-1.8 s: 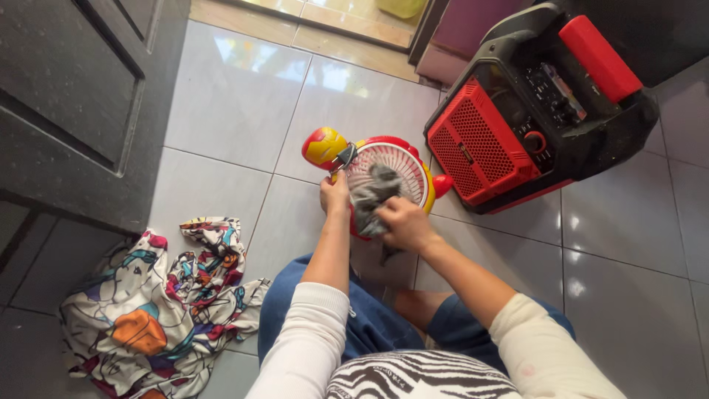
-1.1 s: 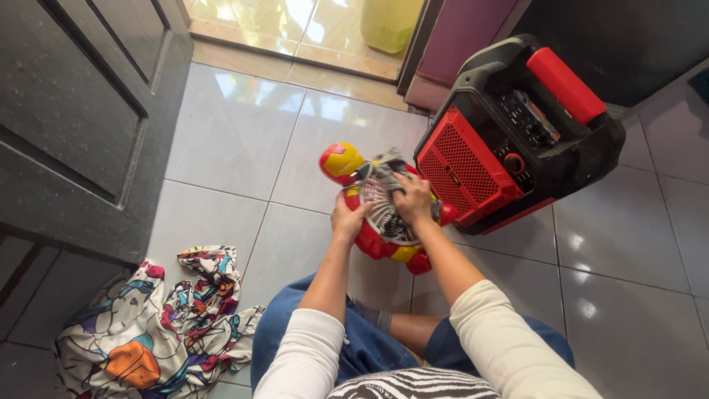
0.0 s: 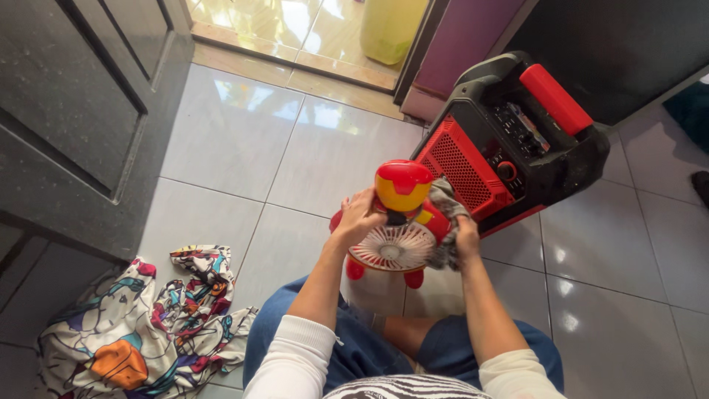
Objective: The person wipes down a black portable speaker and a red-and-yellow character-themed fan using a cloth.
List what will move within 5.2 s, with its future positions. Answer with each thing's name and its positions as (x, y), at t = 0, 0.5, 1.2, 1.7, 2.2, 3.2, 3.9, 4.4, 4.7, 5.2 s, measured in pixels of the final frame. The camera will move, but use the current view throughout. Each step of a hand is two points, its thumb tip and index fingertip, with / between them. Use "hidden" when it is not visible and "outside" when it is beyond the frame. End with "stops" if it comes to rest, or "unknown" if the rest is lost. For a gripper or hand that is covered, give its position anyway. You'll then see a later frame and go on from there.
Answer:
red-and-yellow Iron Man fan: (394, 227) (391, 240) (390, 240) (388, 247) (377, 242) (384, 239) (376, 258) (370, 245) (375, 248) (367, 237)
gray striped cloth: (446, 216) (397, 199) (430, 198) (423, 203) (406, 213) (419, 206) (407, 215) (427, 268) (426, 260) (380, 205)
left hand: (386, 217)/(382, 185) (397, 211)/(398, 185) (411, 208)/(390, 176) (421, 231)/(402, 190) (416, 232)/(391, 195) (397, 234)/(399, 219) (375, 246)/(372, 239) (332, 223)/(342, 217) (365, 228)/(360, 212) (359, 210)/(353, 206)
right hand: (460, 214)/(446, 206) (412, 222)/(396, 184) (423, 207)/(438, 185) (423, 213)/(422, 194) (409, 219)/(406, 211) (438, 226)/(425, 211) (412, 226)/(409, 220) (407, 254)/(394, 265) (393, 245)/(385, 245) (384, 219)/(379, 203)

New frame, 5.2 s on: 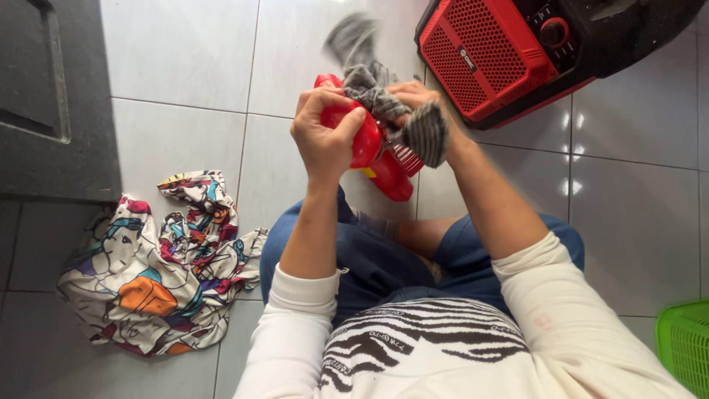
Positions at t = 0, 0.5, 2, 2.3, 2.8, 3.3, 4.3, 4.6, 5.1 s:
red-and-yellow Iron Man fan: (371, 144) (375, 129) (422, 101) (424, 117) (442, 119) (442, 127) (438, 129) (432, 136) (427, 137)
gray striped cloth: (384, 94) (459, 127) (415, 105) (394, 135) (402, 194) (460, 169) (505, 79) (496, 71) (424, 77)
left hand: (358, 109)/(348, 104) (438, 128)/(422, 88) (323, 84)/(342, 76) (331, 82)/(344, 75) (435, 134)/(417, 90) (432, 148)/(430, 100) (422, 122)/(421, 110) (407, 110)/(405, 108) (406, 109)/(407, 106)
right hand: (391, 113)/(383, 91) (434, 130)/(426, 131) (377, 151)/(371, 133) (359, 163)/(354, 156) (385, 217)/(361, 202) (472, 153)/(467, 150) (508, 100)/(494, 93) (512, 75)/(503, 88) (423, 109)/(440, 61)

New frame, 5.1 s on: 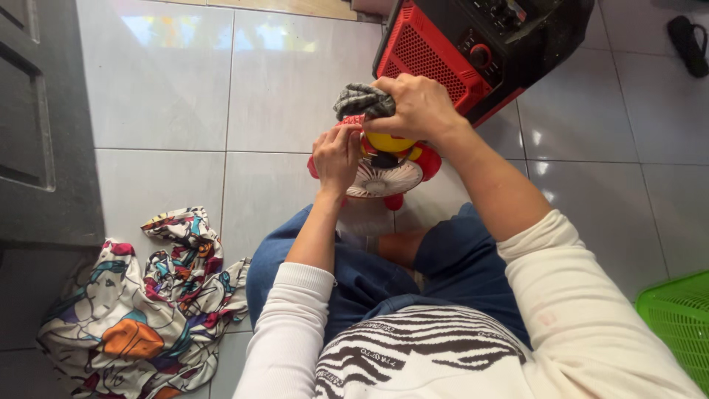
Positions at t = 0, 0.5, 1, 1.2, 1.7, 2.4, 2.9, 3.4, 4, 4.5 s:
red-and-yellow Iron Man fan: (379, 155) (374, 162) (400, 151) (401, 181) (381, 164) (387, 180) (371, 207) (357, 202) (364, 202) (350, 205)
gray striped cloth: (364, 102) (409, 97) (343, 158) (406, 95) (370, 104) (392, 206) (349, 152) (359, 152) (337, 200) (348, 181)
left hand: (355, 132)/(357, 130) (328, 125)/(331, 114) (291, 144)/(298, 136) (283, 191)/(281, 184) (382, 157)/(365, 129) (385, 151)/(374, 137) (361, 196)/(348, 178) (333, 204)/(315, 178) (297, 206)/(287, 147) (319, 203)/(297, 145)
right hand: (367, 129)/(376, 87) (349, 147)/(363, 128) (345, 178)/(335, 168) (386, 124)/(396, 105) (381, 115)/(384, 107) (374, 159)/(377, 165) (350, 180)/(346, 164) (365, 171)/(361, 171) (337, 219)/(344, 194) (348, 194)/(343, 167)

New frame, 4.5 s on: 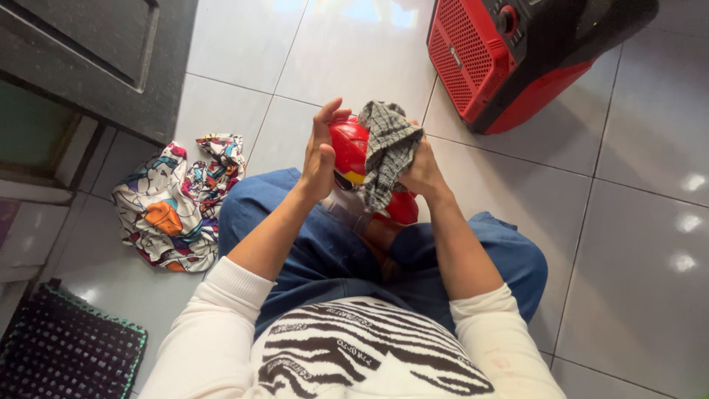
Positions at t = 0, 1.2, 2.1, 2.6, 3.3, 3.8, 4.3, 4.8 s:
red-and-yellow Iron Man fan: (363, 166) (383, 173) (390, 168) (410, 140) (359, 143) (359, 129) (381, 136) (377, 146)
gray striped cloth: (385, 150) (387, 150) (432, 144) (465, 116) (433, 129) (375, 117) (324, 89) (337, 84)
left hand: (325, 151)/(337, 101) (364, 140)/(363, 106) (386, 150)/(365, 119) (411, 162)/(412, 129) (323, 113)/(333, 78) (304, 98)/(319, 76) (304, 90)/(334, 85) (311, 93)/(332, 102)
right hand: (382, 163)/(384, 135) (385, 161)/(390, 134) (433, 133)/(430, 140) (468, 125)/(461, 113) (428, 141)/(421, 140) (365, 149)/(353, 126) (307, 108)/(305, 92) (335, 86)/(350, 85)

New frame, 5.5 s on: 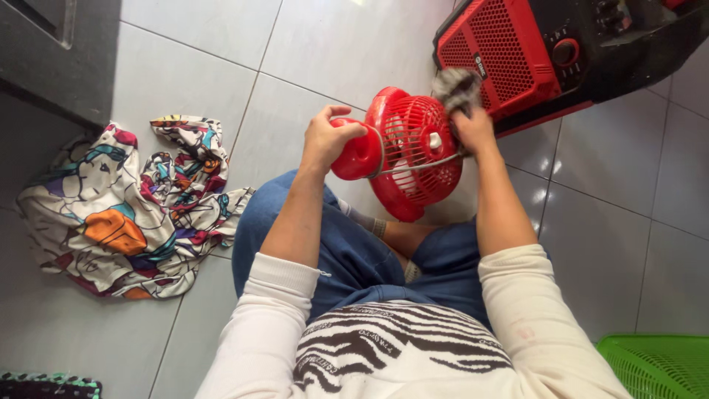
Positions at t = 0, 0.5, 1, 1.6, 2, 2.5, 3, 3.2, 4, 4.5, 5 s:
red-and-yellow Iron Man fan: (401, 153) (402, 157) (404, 157) (407, 156) (410, 153) (410, 155) (414, 153) (418, 154) (419, 145) (427, 136) (442, 163)
gray striped cloth: (456, 91) (439, 111) (464, 131) (486, 174) (424, 163) (425, 133) (466, 160) (472, 180) (411, 187) (477, 125) (470, 118)
left hand: (361, 130)/(348, 109) (362, 126)/(348, 111) (353, 122)/(343, 110) (358, 120)/(346, 112) (370, 129)/(351, 112) (367, 130)/(351, 117) (372, 132)/(356, 118) (375, 133)/(358, 120) (377, 130)/(341, 121) (390, 153)/(371, 128) (402, 169)/(412, 129)
right hand: (454, 108)/(455, 106) (433, 134)/(430, 106) (462, 150)/(470, 142) (478, 172)/(461, 158) (419, 183)/(412, 163) (411, 153)/(414, 126) (462, 178)/(468, 169) (472, 181)/(458, 178) (396, 211)/(394, 195) (471, 157)/(481, 135) (492, 104)/(491, 100)

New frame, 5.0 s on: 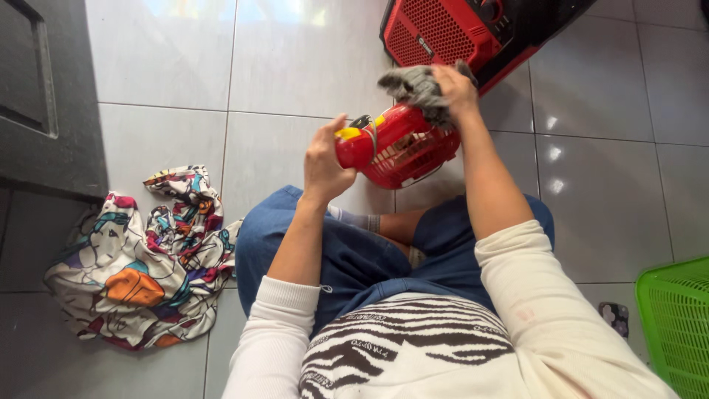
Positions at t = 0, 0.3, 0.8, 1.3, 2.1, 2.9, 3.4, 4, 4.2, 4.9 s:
red-and-yellow Iron Man fan: (399, 142) (398, 136) (387, 153) (385, 157) (373, 139) (379, 132) (378, 123) (388, 132) (392, 126) (361, 134)
gray striped cloth: (421, 89) (432, 97) (383, 115) (360, 109) (403, 73) (431, 140) (367, 127) (330, 142) (351, 125) (374, 71)
left hand: (354, 160)/(349, 118) (339, 151)/(323, 116) (331, 132)/(298, 132) (334, 136)/(294, 121) (342, 154)/(317, 106) (344, 151)/(315, 112) (329, 130)/(309, 117) (273, 130)/(320, 122) (312, 120)/(330, 121) (337, 137)/(315, 119)
right hand: (437, 69)/(438, 64) (472, 92)/(460, 90) (399, 135)/(393, 102) (357, 118)/(357, 87) (378, 92)/(386, 74) (427, 121)/(439, 115) (364, 127)/(363, 114) (314, 178)/(313, 156) (337, 140)/(350, 114) (367, 98)/(371, 71)

